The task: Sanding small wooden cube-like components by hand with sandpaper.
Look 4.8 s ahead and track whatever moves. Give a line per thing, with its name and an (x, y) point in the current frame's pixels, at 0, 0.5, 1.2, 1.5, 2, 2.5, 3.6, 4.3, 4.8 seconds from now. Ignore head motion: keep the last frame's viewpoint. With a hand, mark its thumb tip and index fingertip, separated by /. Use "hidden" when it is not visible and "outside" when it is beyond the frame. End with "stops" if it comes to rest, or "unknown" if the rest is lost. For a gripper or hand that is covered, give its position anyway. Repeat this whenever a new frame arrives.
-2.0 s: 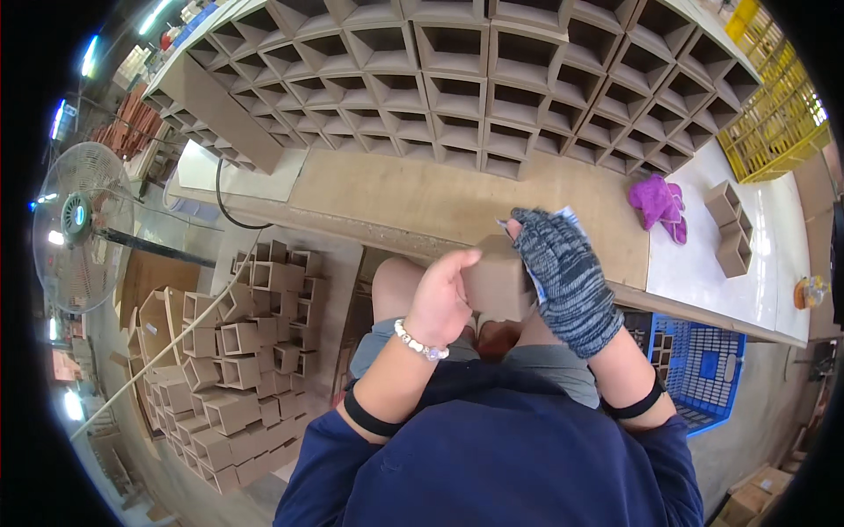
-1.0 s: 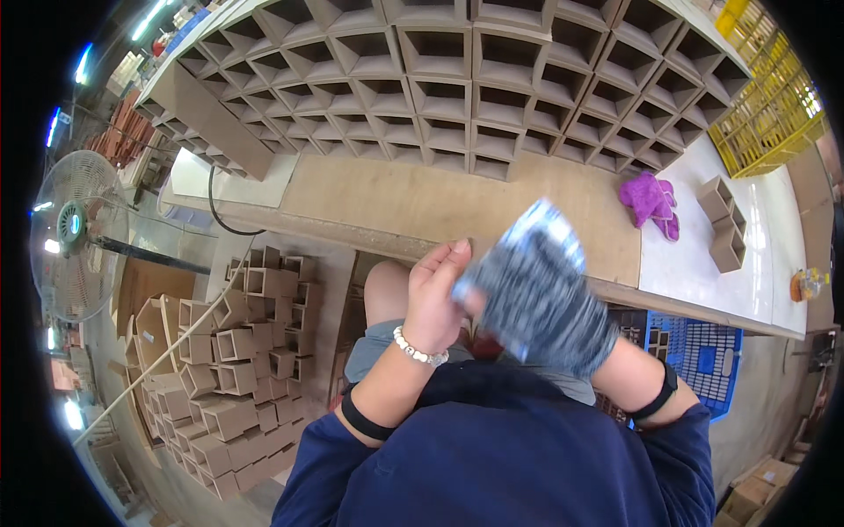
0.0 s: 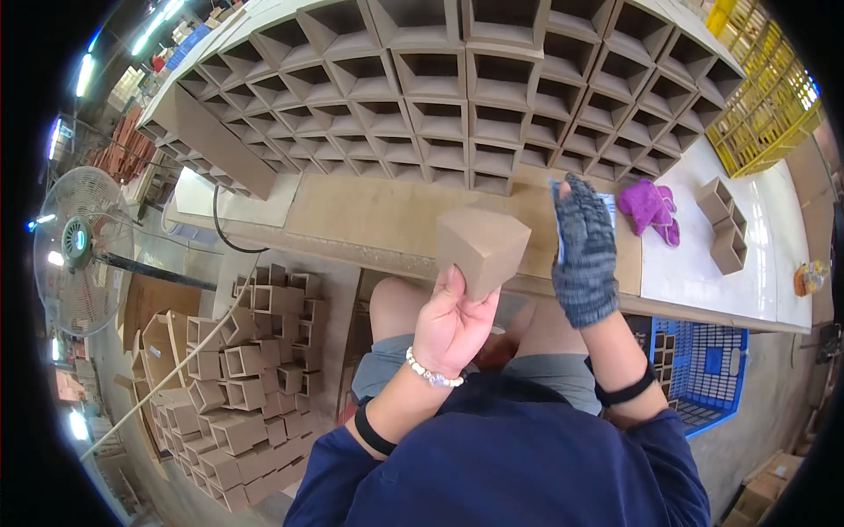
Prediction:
small hollow wooden cube: (481, 250) (476, 260) (509, 290) (484, 265) (508, 297) hidden (489, 287) (475, 293) (465, 279)
sandpaper sheet with blue-white backing: (582, 217) (553, 228) (563, 201) (532, 261) (573, 208) (527, 274) (531, 257) (532, 256) (522, 259)
left hand: (449, 263)/(464, 239) (453, 298)/(459, 256) (478, 276)/(502, 262) (469, 271)/(483, 266) (477, 265)/(495, 265) (446, 280)/(473, 278) (465, 278)/(481, 257) (448, 280)/(475, 262) (453, 291)/(467, 268)
right hand: (563, 220)/(560, 188) (528, 279)/(524, 235) (570, 248)/(561, 192) (517, 326)/(493, 298) (545, 238)/(528, 199) (507, 329)/(477, 299) (533, 274)/(510, 234) (508, 307)/(488, 266) (505, 309)/(479, 281)

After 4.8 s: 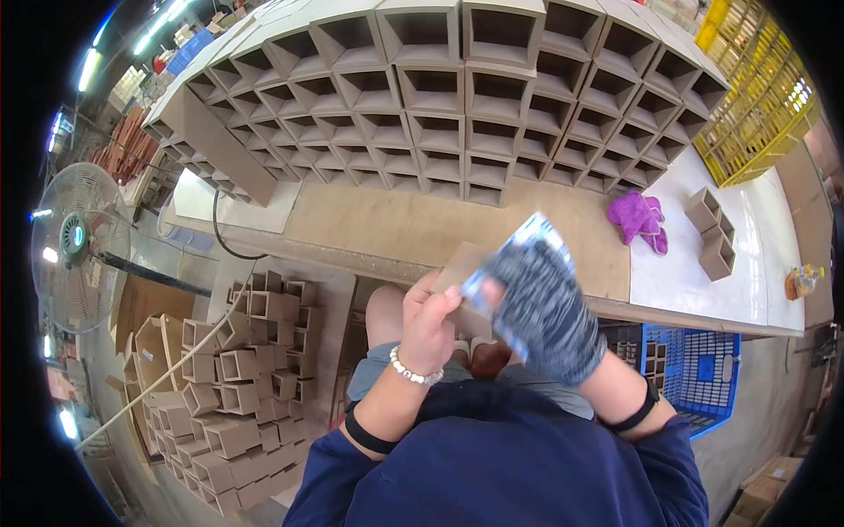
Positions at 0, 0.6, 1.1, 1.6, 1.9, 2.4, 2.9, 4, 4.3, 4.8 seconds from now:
small hollow wooden cube: (466, 283) (482, 303) (508, 246) (506, 245) (505, 249) (666, 226) (707, 235) hidden hidden hidden
sandpaper sheet with blue-white backing: (521, 263) (603, 256) (549, 327) (524, 294) (516, 300) (665, 250) (675, 236) (565, 235) (568, 236) (572, 237)
left hand: (454, 294)/(467, 273) (428, 276)/(469, 270) (498, 290)/(509, 272) (494, 281)/(478, 227) (479, 287)/(470, 234) (500, 298)/(483, 246) (459, 297)/(447, 261) (239, 384)/(223, 382) (208, 352)/(190, 350) (213, 335)/(207, 336)
right hand: (504, 312)/(480, 284) (607, 269)/(598, 231) (548, 319)/(533, 302) (522, 287)/(516, 274) (511, 295)/(511, 282) (676, 266)/(673, 241) (678, 257)/(681, 230) (571, 220)/(554, 210) (575, 223)/(557, 211) (582, 224)/(563, 209)

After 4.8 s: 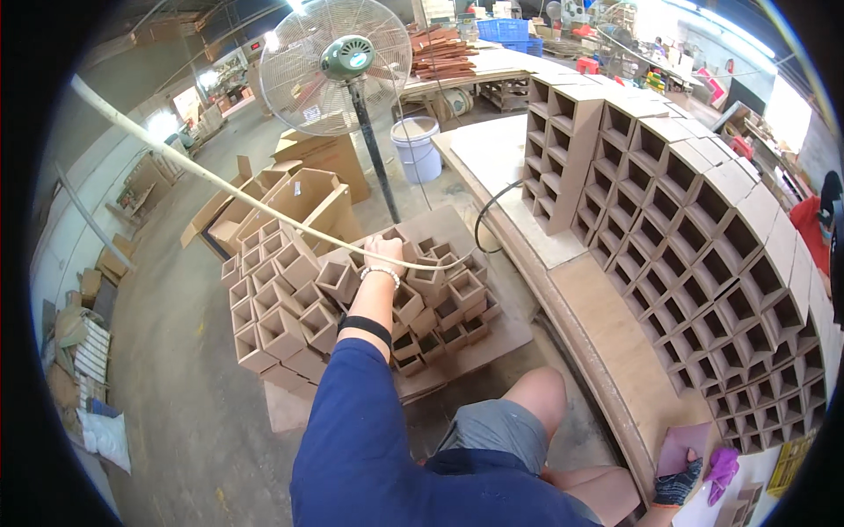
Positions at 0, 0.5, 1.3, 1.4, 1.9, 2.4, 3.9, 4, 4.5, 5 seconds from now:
small hollow wooden cube: (394, 245) (431, 344) (662, 427) (657, 417) (661, 425) (653, 421) (656, 420) (656, 418) (653, 420) (655, 425)
sandpaper sheet with blue-white backing: (683, 448) (682, 446) (680, 451) (674, 440) (677, 435) (680, 443) (679, 446) (670, 439) (666, 447) (673, 444)
left hand: (397, 258)/(391, 251) (422, 344)/(424, 332) (636, 455)/(646, 443) (635, 452)/(646, 437) (632, 450)/(642, 440) (626, 447)/(633, 440) (637, 444)/(656, 425) stops
right hand: (698, 445)/(694, 426) (701, 443)/(695, 422) (668, 446)/(685, 423) (649, 440)/(661, 418) (674, 433)/(688, 413) (663, 434)/(675, 412) (656, 440)/(675, 416) (644, 442)/(665, 415) (648, 443)/(661, 422) (661, 437)/(667, 420)

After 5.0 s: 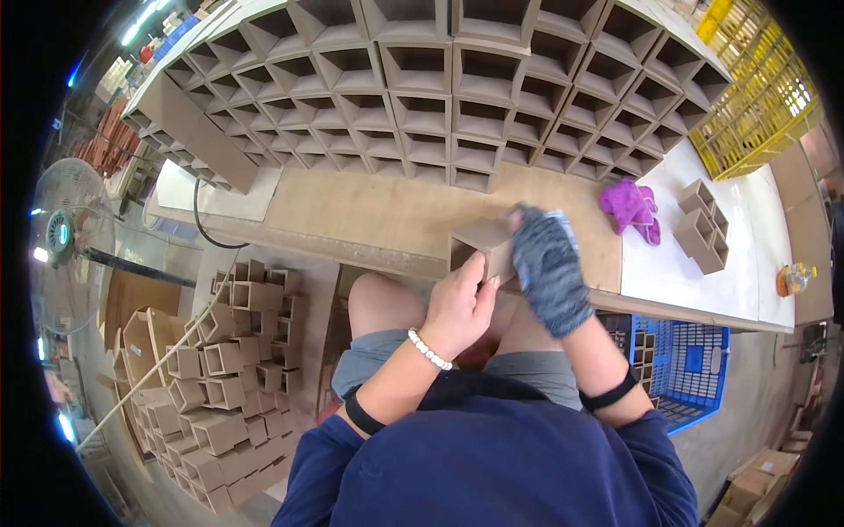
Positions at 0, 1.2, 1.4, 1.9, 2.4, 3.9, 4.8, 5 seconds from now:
small hollow wooden cube: (480, 252) (497, 262) (476, 265) (486, 251) (482, 249) (473, 264) (459, 289) (487, 307)
sandpaper sheet with blue-white backing: (542, 237) (572, 239) (522, 264) (546, 232) (548, 233) (552, 230) (511, 285) (559, 229)
left hand: (492, 281)/(488, 252) (507, 298)/(505, 276) (502, 299)/(499, 280) (497, 277)/(491, 271) (496, 278)/(490, 262) (451, 265)/(465, 253) (442, 277)/(464, 275) (450, 280)/(469, 278)
right hand: (519, 243)/(512, 221) (552, 248)/(545, 221) (517, 276)/(502, 247) (529, 250)/(524, 225) (522, 256)/(510, 223) (535, 271)/(517, 237) (503, 322)/(482, 294) (526, 265)/(510, 233)

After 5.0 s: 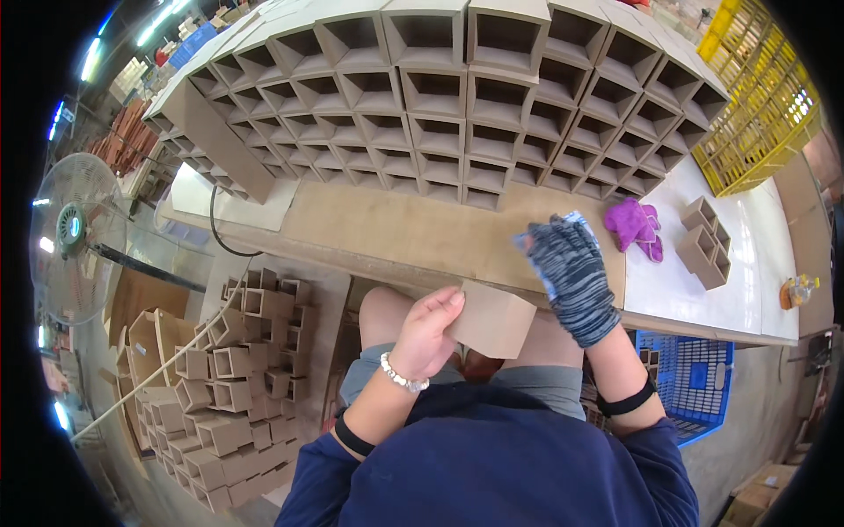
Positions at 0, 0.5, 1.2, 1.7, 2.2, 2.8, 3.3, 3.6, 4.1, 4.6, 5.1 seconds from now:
small hollow wooden cube: (492, 319) (486, 307) (500, 296) (498, 296) (498, 321) (475, 303) (480, 280) (483, 273) (466, 267) (473, 271) (476, 271)
sandpaper sheet with blue-white backing: (559, 246) (557, 252) (543, 256) (584, 242) (574, 239) (521, 289) (538, 248) (558, 245) (522, 261) (533, 256) (566, 239)
left hand: (457, 294)/(474, 292) (452, 290)/(469, 285) (475, 320)/(488, 282) (477, 319)/(494, 281) (478, 300)/(498, 296) (469, 293)/(488, 285) (489, 314)/(491, 291) (494, 313)/(483, 314) (484, 316)/(485, 309) stops
right hand: (528, 280)/(513, 250) (542, 270)/(530, 236) (551, 285)/(544, 234) (581, 270)/(602, 215) (544, 276)/(526, 245) (516, 328)/(494, 306) (540, 279)/(526, 235) (535, 259)/(526, 229) (512, 281)/(504, 246) (502, 282)/(495, 242) (556, 248)/(548, 212)

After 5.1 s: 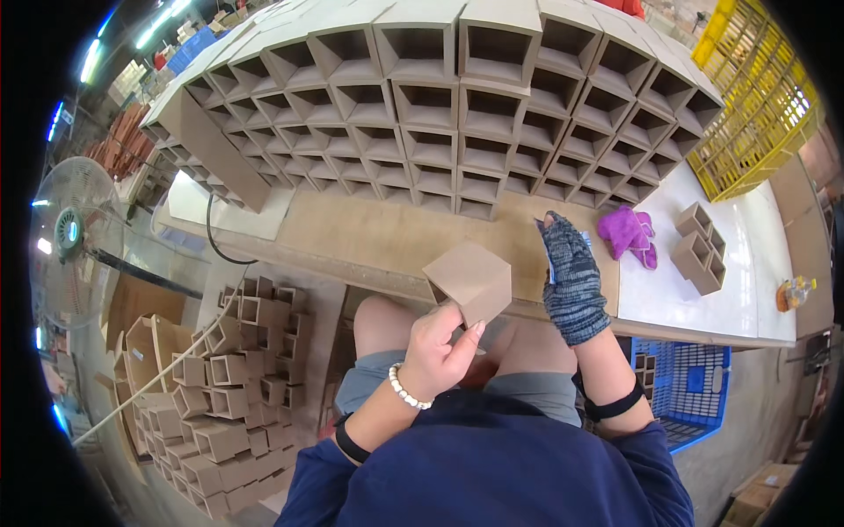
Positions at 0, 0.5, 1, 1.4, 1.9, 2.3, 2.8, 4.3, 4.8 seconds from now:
small hollow wooden cube: (470, 281) (468, 284) (455, 284) (466, 282) (490, 311) (466, 308) (458, 305) (455, 277) (461, 286)
sandpaper sheet with blue-white backing: (561, 248) (555, 251) (519, 260) (531, 254) (531, 248) (525, 267) (502, 294) (520, 272) (519, 259)
left hand: (480, 327)/(478, 323) (478, 325)/(479, 309) (474, 322)/(476, 312) (473, 327)/(472, 319) (476, 342)/(478, 296) (426, 293)/(457, 281) (439, 301)/(458, 297) (476, 320)/(472, 310) (478, 319)/(472, 310)
right hand: (551, 256)/(542, 221) (526, 272)/(519, 231) (500, 284)/(491, 249) (514, 276)/(503, 240) (543, 280)/(535, 232) (515, 318)/(494, 284) (494, 326)/(480, 300) (502, 302)/(479, 272) (507, 282)/(500, 250)

